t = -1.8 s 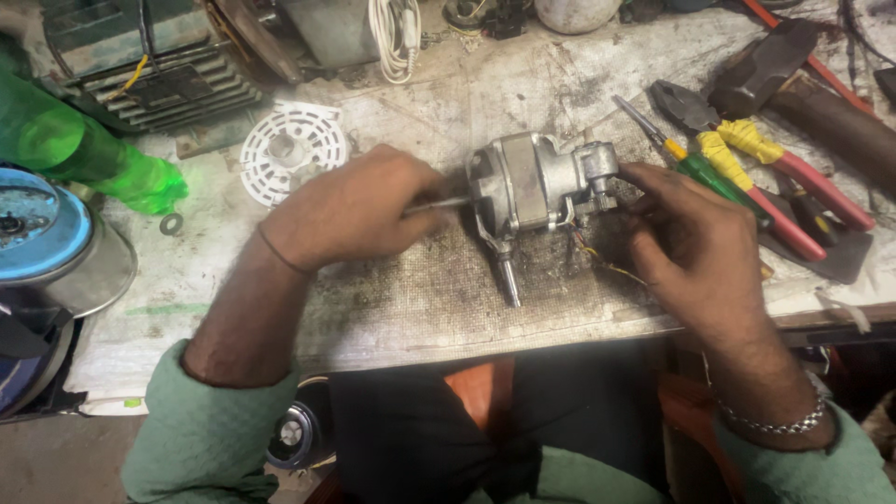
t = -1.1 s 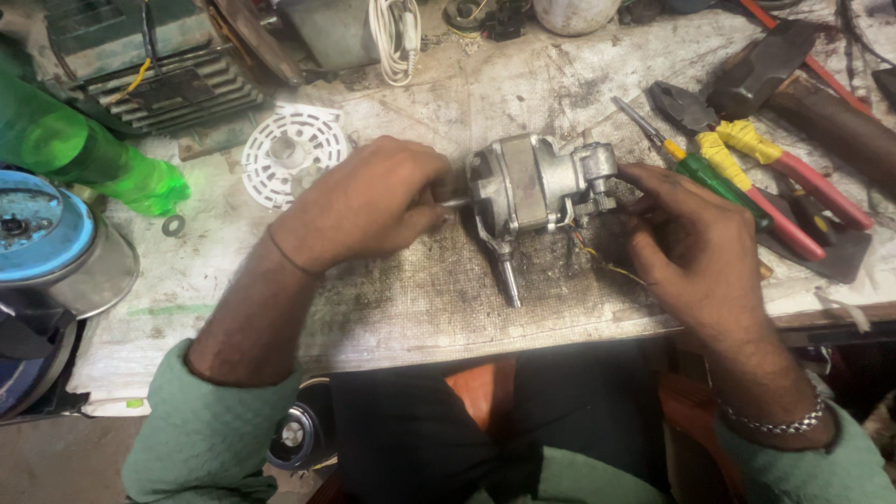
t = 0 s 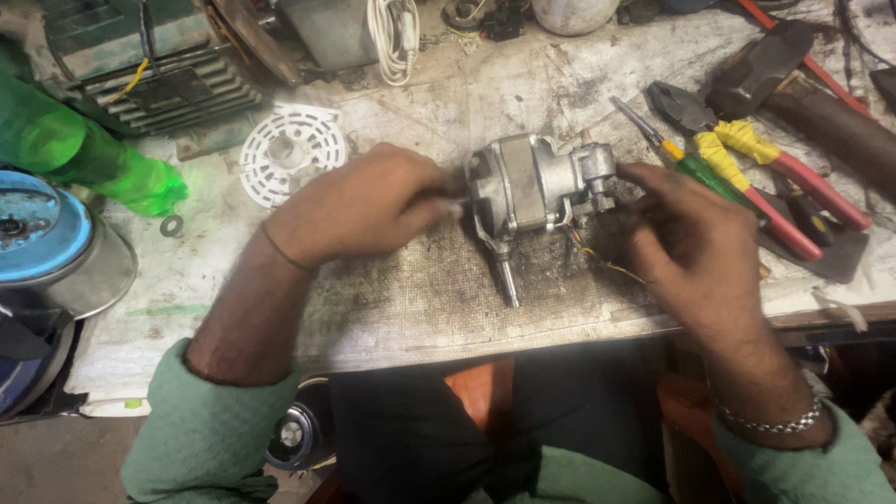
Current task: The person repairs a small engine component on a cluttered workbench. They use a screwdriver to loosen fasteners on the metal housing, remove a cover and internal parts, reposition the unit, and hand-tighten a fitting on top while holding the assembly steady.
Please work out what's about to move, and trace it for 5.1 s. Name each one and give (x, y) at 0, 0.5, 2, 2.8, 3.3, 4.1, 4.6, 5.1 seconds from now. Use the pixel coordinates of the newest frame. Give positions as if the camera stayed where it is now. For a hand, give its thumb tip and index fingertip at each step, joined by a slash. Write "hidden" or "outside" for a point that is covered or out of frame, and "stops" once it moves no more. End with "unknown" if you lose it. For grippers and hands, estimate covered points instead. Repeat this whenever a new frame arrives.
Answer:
small metal ring: hidden hidden hidden hidden hidden (654, 184) (648, 190) (649, 206)
left hand: (448, 213)/(460, 203) (436, 211)/(436, 210) (439, 212)/(434, 213) (444, 213)/(439, 210) (437, 212)/(444, 195) (439, 216)/(444, 182) (434, 218)/(442, 189) (435, 218)/(441, 191)
right hand: (642, 219)/(631, 169) (620, 221)/(639, 207) (590, 227)/(600, 214) (591, 227)/(598, 213) (595, 230)/(595, 210) (657, 197)/(668, 178) (650, 204)/(661, 176) (656, 201)/(658, 189)

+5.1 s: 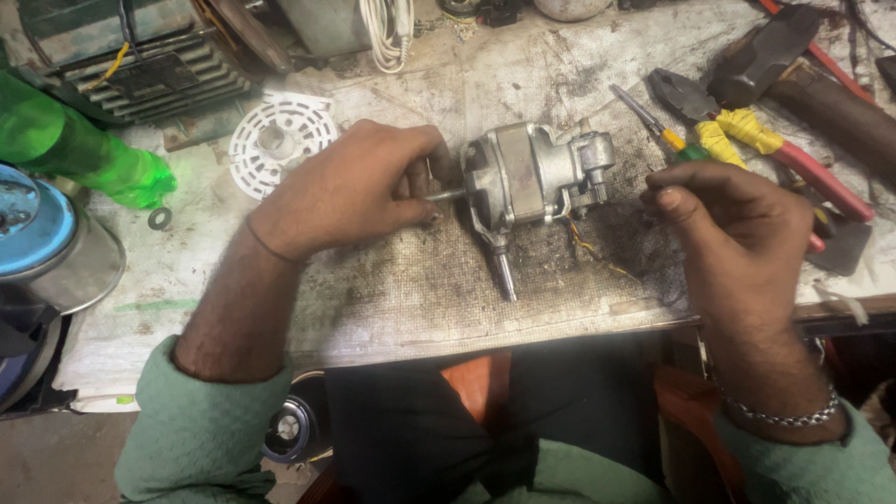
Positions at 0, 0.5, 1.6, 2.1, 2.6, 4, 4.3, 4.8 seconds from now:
small metal ring: (650, 197) (640, 192) (614, 197) (615, 195) (611, 196) (612, 198) (607, 194) (601, 200)
left hand: (432, 209)/(438, 182) (430, 210)/(431, 187) (426, 195)/(424, 209) (426, 196)/(424, 211) (421, 199)/(421, 197) (435, 209)/(451, 197) (424, 195)/(431, 194) (424, 193)/(433, 200)
right hand: (657, 192)/(659, 180) (651, 198)/(654, 188) (623, 210)/(627, 183) (619, 208)/(624, 184) (616, 210)/(619, 183) (617, 209)/(618, 182) (617, 209)/(618, 181) (616, 214)/(615, 190)

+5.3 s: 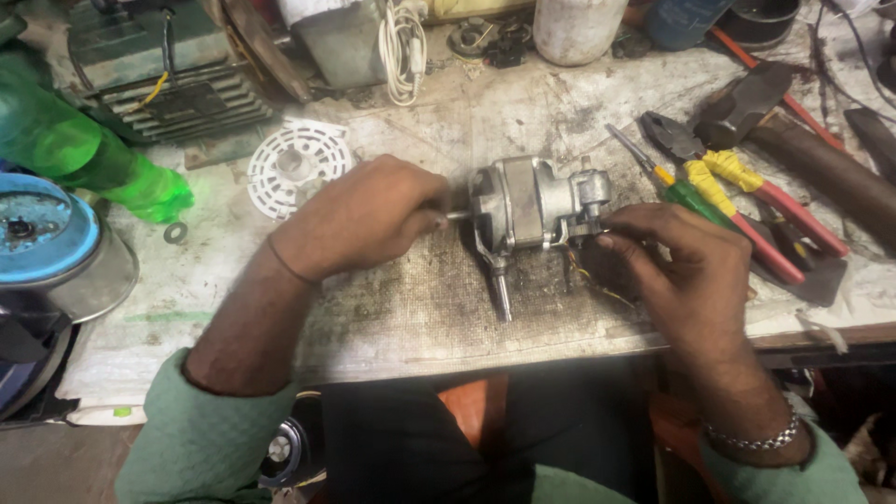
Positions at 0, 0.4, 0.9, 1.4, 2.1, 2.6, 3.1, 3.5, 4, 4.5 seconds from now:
left hand: (435, 213)/(442, 221) (428, 240)/(430, 228) (418, 230)/(420, 224) (394, 219)/(390, 224) (397, 221)/(398, 231) (422, 233)/(418, 224) (431, 230)/(431, 223) (429, 231)/(426, 220) (431, 231)/(426, 227) (431, 222)/(439, 222)
right hand: (608, 239)/(607, 223) (610, 242)/(610, 221) (607, 245)/(607, 219) (608, 251)/(605, 228) (607, 244)/(607, 228) (606, 249)/(605, 230) (607, 249)/(606, 228) (606, 247)/(608, 226) (608, 254)/(617, 194) (610, 248)/(612, 185)

